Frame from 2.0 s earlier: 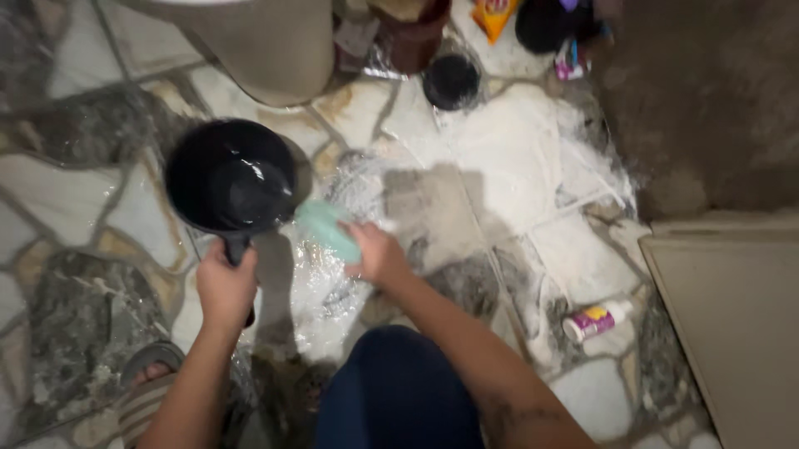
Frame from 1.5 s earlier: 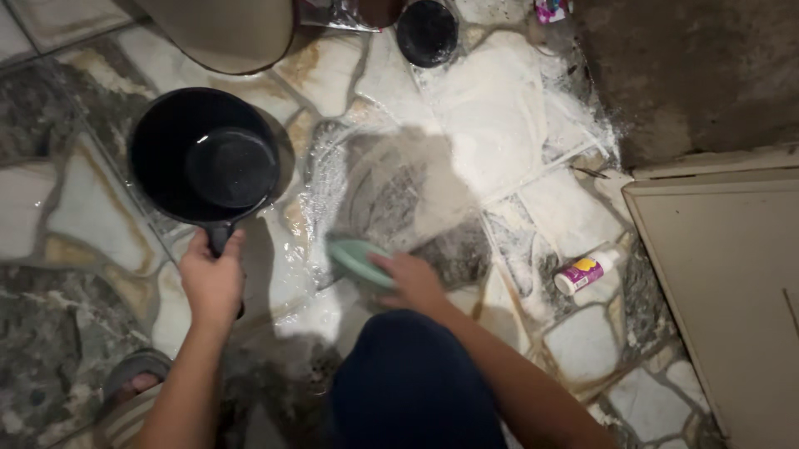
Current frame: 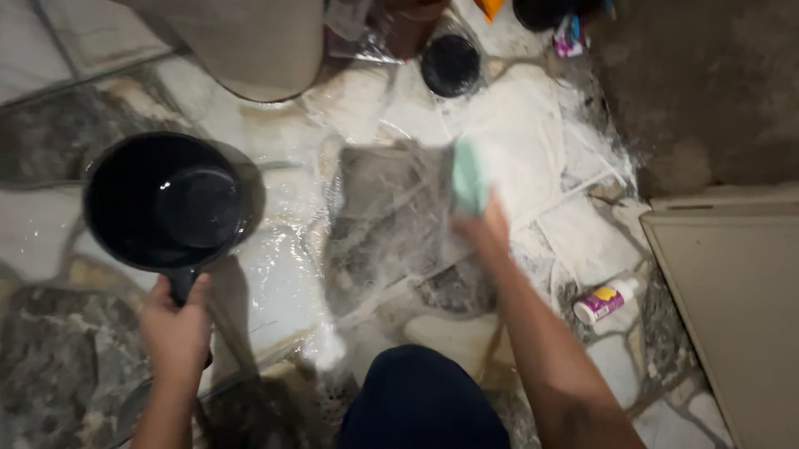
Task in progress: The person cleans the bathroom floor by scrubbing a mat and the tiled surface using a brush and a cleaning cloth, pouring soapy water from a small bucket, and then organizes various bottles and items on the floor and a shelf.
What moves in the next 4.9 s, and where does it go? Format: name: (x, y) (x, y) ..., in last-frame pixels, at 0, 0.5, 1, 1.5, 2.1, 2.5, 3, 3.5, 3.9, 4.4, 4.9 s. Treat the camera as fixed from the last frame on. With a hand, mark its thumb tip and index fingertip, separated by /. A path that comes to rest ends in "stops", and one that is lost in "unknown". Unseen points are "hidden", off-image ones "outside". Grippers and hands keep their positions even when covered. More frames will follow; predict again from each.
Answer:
black plastic water dipper: (166, 205) (300, 178) (332, 168) (294, 188) (184, 277) (155, 284) (119, 299) (138, 269) (134, 276) (164, 279) (258, 275)
mint green scrub brush: (468, 178) (568, 213) (554, 198) (499, 242) (466, 174) (371, 154) (414, 316) (329, 356) (324, 329) (532, 392) (532, 402)
left hand: (205, 279)/(189, 275) (310, 246)/(294, 240) (331, 238)/(315, 233) (299, 258)/(280, 250) (212, 345)/(195, 343) (164, 353)/(142, 353) (160, 371)/(133, 362) (164, 342)/(132, 335) (160, 354)/(141, 343) (178, 345)/(151, 345) (247, 352)/(227, 343)
right hand: (452, 219)/(472, 190) (541, 241)/(573, 223) (530, 225)/(557, 207) (486, 273)/(503, 240) (450, 214)/(471, 190) (369, 212)/(384, 157) (402, 356)/(430, 314) (327, 402)/(346, 358) (323, 376)/(353, 343) (486, 390)/(500, 392) (488, 416)/(502, 426)

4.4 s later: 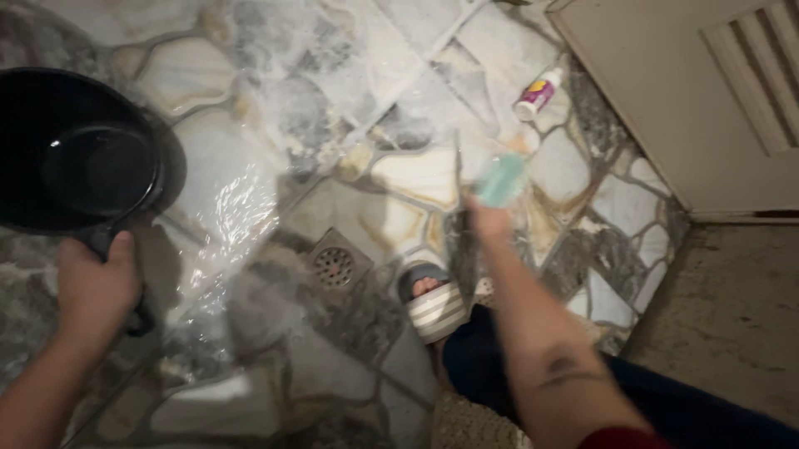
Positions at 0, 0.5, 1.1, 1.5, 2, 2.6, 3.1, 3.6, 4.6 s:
black plastic water dipper: (72, 156) (181, 121) (178, 122) (168, 124) (175, 123) (184, 120) (191, 122) (199, 112) outside
mint green scrub brush: (499, 181) (503, 195) (381, 169) (414, 169) (402, 158) (353, 199) (392, 142) (425, 127) (189, 292)
left hand: (129, 227)/(99, 238) (209, 208)/(184, 212) (197, 204)/(163, 202) (191, 209)/(160, 206) (192, 205)/(162, 195) (198, 198)/(158, 183) (204, 200)/(162, 184) (210, 193)/(170, 178) outside
right hand: (461, 198)/(473, 198) (471, 223)/(485, 229) (367, 218)/(392, 176) (393, 199)/(393, 175) (365, 171)/(377, 156) (368, 183)/(372, 176) (367, 175)/(373, 169) (387, 144)/(388, 131) (201, 305)/(195, 281)

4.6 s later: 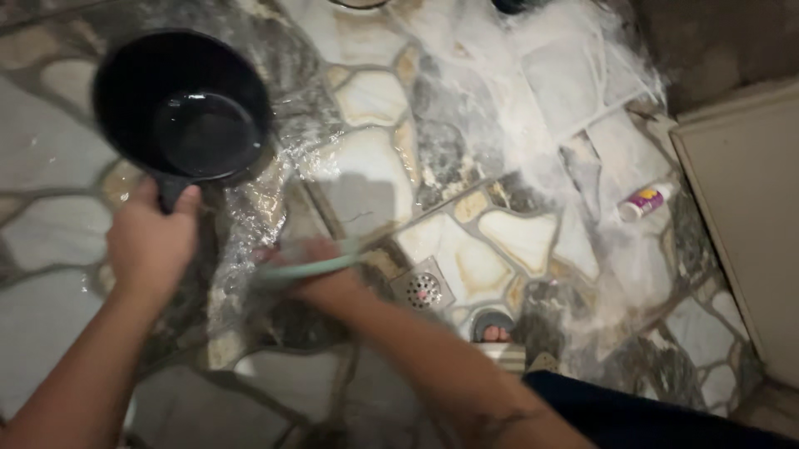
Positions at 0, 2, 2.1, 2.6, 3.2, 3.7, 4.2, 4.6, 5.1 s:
black plastic water dipper: (182, 110) (18, 208) (26, 202) (60, 202) outside (225, 123) (293, 134) (297, 147) (134, 219)
mint green scrub brush: (308, 267) (449, 138) (481, 151) (364, 188) (203, 290) (500, 106) (634, 136) (454, 122) (374, 149)
left hand: (190, 191)/(164, 185) (72, 278)/(53, 284) (83, 271)/(59, 278) (91, 273)/(72, 281) (13, 297)/(14, 319) (258, 202)/(236, 215) (340, 196)/(318, 200) (339, 205)/(317, 211) (204, 292)/(177, 300)
right hand: (314, 281)/(315, 260) (418, 158)/(419, 156) (437, 166)/(436, 159) (353, 202)/(356, 199) (214, 308)/(175, 284) (489, 112)/(478, 103) (612, 124)/(634, 122) (461, 127)/(461, 119) (380, 170)/(379, 160)

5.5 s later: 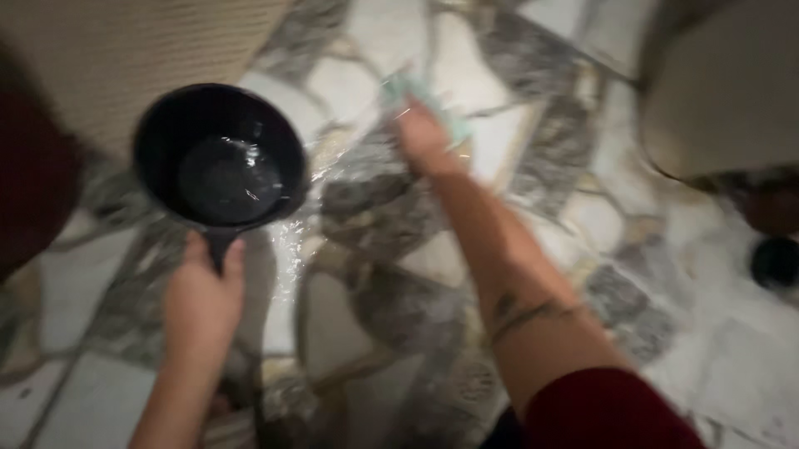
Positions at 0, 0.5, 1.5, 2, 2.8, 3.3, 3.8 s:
black plastic water dipper: (221, 161) (109, 209) (222, 139) (221, 130) (213, 140) stops
mint green scrub brush: (424, 112) (341, 102) (402, 120) (465, 151) hidden hidden hidden
left hand: (236, 242)/(197, 231) (153, 290)/(135, 290) (241, 214)/(211, 197) (232, 195)/(179, 193) unknown
right hand: (392, 138)/(396, 124) (310, 172)/(302, 159) (377, 155)/(381, 127) (431, 146)/(453, 126) unknown

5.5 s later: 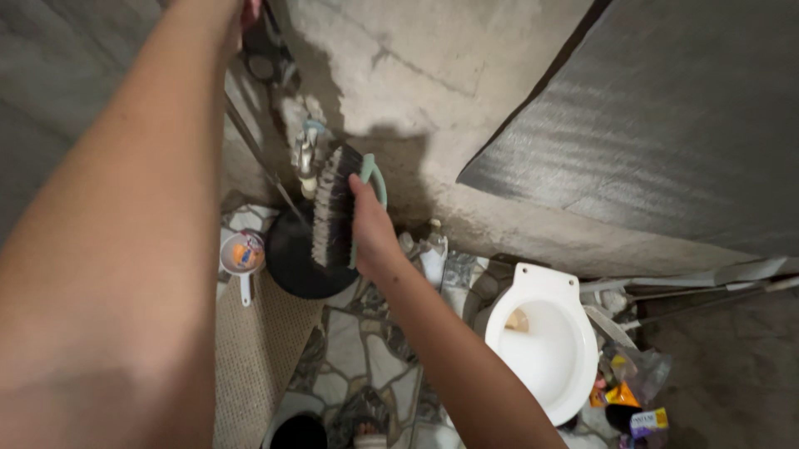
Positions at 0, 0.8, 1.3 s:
mint green scrub brush: (345, 206) (372, 242) (375, 276)
left hand: outside (249, 19)/(227, 8) (299, 133)/(271, 112)
right hand: (354, 178)/(329, 181) (378, 217)/(360, 219) (395, 256)/(370, 259)

